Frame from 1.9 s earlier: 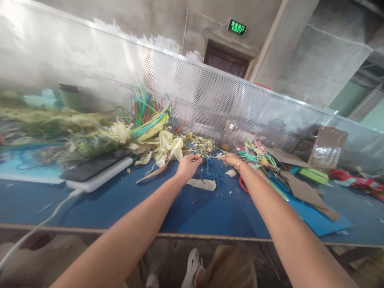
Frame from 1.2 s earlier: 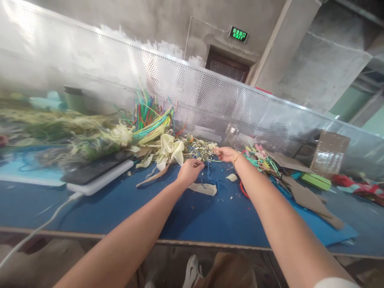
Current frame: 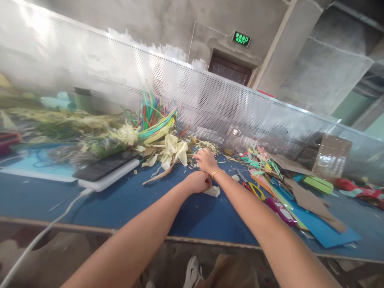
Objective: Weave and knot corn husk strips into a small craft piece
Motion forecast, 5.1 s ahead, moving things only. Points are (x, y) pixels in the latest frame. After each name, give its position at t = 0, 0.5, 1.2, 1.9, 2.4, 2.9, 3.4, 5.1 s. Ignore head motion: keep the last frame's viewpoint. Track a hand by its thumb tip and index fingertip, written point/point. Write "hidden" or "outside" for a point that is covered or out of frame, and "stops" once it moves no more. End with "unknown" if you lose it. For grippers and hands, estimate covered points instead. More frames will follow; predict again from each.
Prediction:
long pale corn husk strip: hidden (185, 150) (203, 157) (203, 149) (211, 159) (219, 166) (206, 175) (190, 142)
short pale corn husk strip: (212, 191) (212, 191) (212, 191) (212, 191) (212, 191) (212, 191) (212, 191) (220, 174)
right hand: (197, 159)/(193, 159) (187, 145)/(187, 146) (211, 160)/(210, 160) (222, 160)/(223, 160) (230, 157)/(233, 155) (220, 159)/(220, 161) (212, 163)/(213, 163) (217, 162)/(217, 164)

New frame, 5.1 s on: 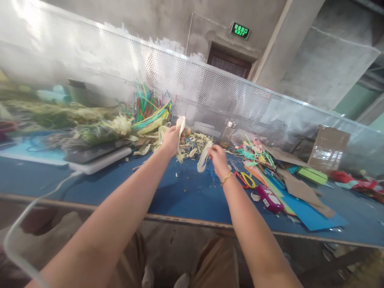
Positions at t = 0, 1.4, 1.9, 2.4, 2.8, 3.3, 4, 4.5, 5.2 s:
red and yellow scissors: (245, 179) (245, 179) (239, 176) (244, 173) (239, 167) (217, 172) (218, 172) (219, 174) (238, 171)
long pale corn husk strip: (180, 130) (184, 147) (186, 152) (186, 153) (188, 155) (189, 157) (188, 160) (188, 163) (189, 149)
short pale corn husk strip: (203, 158) (223, 151) (226, 160) stops
left hand: (186, 128)/(187, 131) (189, 138)/(188, 139) (195, 145)/(193, 148) (196, 147)/(194, 150) (198, 148)/(194, 152) (198, 146)/(194, 149) (202, 152)/(198, 155) (203, 157)/(201, 159) (194, 136)/(193, 138)
right hand: (207, 150)/(207, 153) (226, 151)/(227, 151) (242, 180)/(242, 180) (246, 180)/(246, 172) (233, 174)/(232, 167) (211, 177)/(216, 166) (211, 175)/(214, 167) (211, 178)/(214, 169) (235, 171)/(241, 167)

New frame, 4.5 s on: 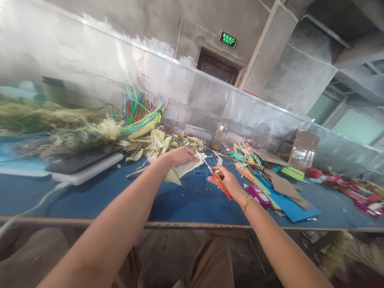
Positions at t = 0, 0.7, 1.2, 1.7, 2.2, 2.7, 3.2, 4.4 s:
red and yellow scissors: (217, 178) (232, 174) (243, 184) stops
long pale corn husk strip: (185, 167) (185, 153) (186, 147) (187, 147) (197, 148) (202, 147) (199, 151) (202, 152)
left hand: (200, 161)/(198, 163) (190, 141)/(188, 142) (183, 135)/(181, 136) (177, 133)/(175, 135) (187, 152)/(186, 147) (202, 153)/(201, 161) (204, 155)/(201, 164) (197, 151)/(191, 153)
right hand: (209, 181)/(211, 172) (229, 174)/(234, 169) (201, 157)/(198, 161) (194, 157)/(195, 157) (214, 150)/(211, 147) (200, 147)/(200, 152) (201, 150)/(199, 151) (209, 150)/(207, 151)

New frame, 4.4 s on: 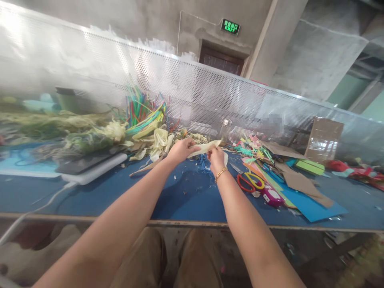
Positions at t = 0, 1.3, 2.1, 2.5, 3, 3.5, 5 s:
left hand: (199, 147)/(193, 150) (202, 154)/(195, 158) (197, 150)/(195, 155) (199, 148)/(194, 153) (195, 146)/(193, 151) (195, 150)/(191, 150) (197, 145)/(192, 153)
right hand: (212, 145)/(210, 147) (227, 144)/(224, 151) (196, 146)/(196, 150) (205, 150)/(203, 150) (207, 146)/(207, 147) (205, 149)/(204, 148) (206, 147)/(203, 147)

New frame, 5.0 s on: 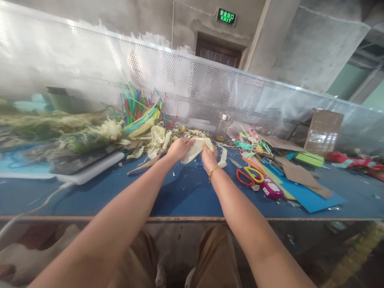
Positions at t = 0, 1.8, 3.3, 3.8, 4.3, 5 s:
long pale corn husk strip: (197, 147) (197, 149) (202, 145) (211, 145) (205, 144) (198, 146)
left hand: (195, 141)/(190, 149) (197, 148)/(193, 148) (191, 137)/(191, 138) (170, 129)/(168, 126) (195, 145)/(194, 143) (197, 149)/(191, 149)
right hand: (204, 143)/(201, 142) (195, 143)/(196, 144) (205, 142)/(205, 141) unknown

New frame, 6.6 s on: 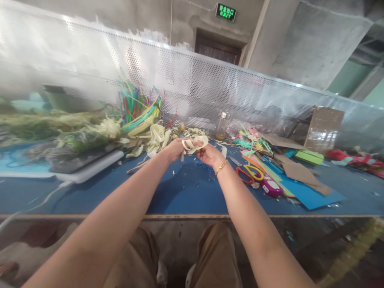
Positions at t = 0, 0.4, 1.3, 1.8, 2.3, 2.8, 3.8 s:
left hand: (199, 144)/(196, 145) (197, 146)/(197, 144) (192, 139)/(188, 138) (198, 148)/(196, 147) (191, 138)/(185, 141) (194, 142)/(194, 141) (192, 149)/(190, 151)
right hand: (196, 142)/(198, 143) (195, 145)/(198, 143) (200, 138)/(204, 142) (195, 142)/(200, 144) (211, 136)/(213, 138) (204, 138)/(208, 137) (220, 139)/(221, 138)

